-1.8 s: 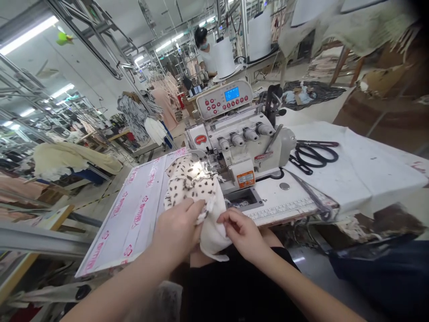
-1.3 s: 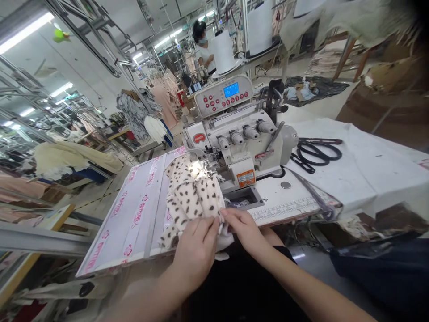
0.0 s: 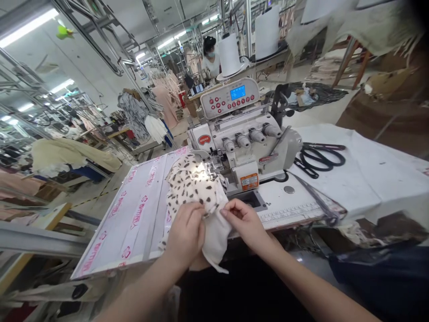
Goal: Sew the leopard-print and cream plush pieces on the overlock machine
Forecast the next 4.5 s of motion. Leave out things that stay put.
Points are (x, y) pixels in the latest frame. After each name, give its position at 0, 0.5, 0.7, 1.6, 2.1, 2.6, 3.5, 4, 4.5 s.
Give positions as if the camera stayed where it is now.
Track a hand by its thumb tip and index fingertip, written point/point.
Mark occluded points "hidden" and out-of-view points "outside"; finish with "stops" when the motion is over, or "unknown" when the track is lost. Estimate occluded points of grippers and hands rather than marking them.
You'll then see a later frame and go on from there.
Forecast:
leopard-print and cream plush fabric: (198, 197) (200, 189) (202, 185) (195, 192) (195, 189) (193, 188) (191, 194) (189, 206) (186, 219)
left hand: (199, 219)/(208, 215) (214, 206)/(215, 191) (215, 202)/(217, 189) (210, 194)/(217, 183) (206, 193)/(212, 189) (209, 197)/(214, 190) (186, 223)/(186, 221) unknown
right hand: (223, 211)/(227, 215) (218, 221)/(223, 222) (219, 221)/(224, 223) (222, 211)/(228, 214) (222, 209)/(225, 211) (222, 210)/(225, 213) (220, 224)/(220, 215) unknown

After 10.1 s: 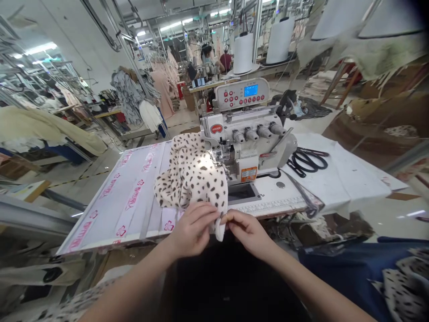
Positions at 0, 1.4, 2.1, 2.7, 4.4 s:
leopard-print and cream plush fabric: (193, 177) (187, 181) (186, 183) (190, 181) (191, 179)
left hand: (207, 228)/(220, 216) (220, 234)/(218, 222) (209, 233)/(219, 231) (215, 229)/(218, 227) (216, 230)/(225, 233)
right hand: (231, 226)/(223, 228) (226, 222)/(224, 227) (229, 229)/(212, 216) (231, 224)/(220, 228) (235, 227)/(222, 226)

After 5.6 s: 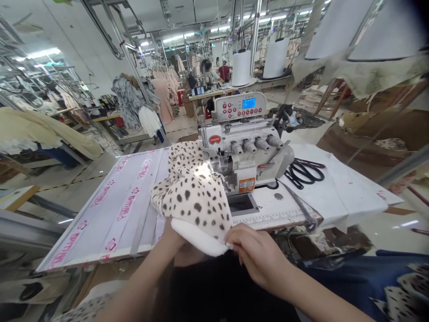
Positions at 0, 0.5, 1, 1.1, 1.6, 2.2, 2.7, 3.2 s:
leopard-print and cream plush fabric: (193, 195) (191, 184) (187, 170) (186, 169) (182, 168) (181, 166) (175, 162) (163, 171)
left hand: (193, 214)/(190, 200) (182, 201)/(184, 191) (180, 183)/(183, 178) (177, 186)/(180, 185) (210, 197)/(215, 186) (206, 190)/(214, 186) (202, 166)/(209, 167) (187, 173)/(190, 176)
right hand: (238, 244)/(228, 248) (229, 215)/(223, 217) (223, 191)/(219, 195) (223, 189)/(219, 191) (222, 191)/(218, 191) (222, 189)/(217, 188) (233, 210)/(227, 199) (232, 212)/(227, 207)

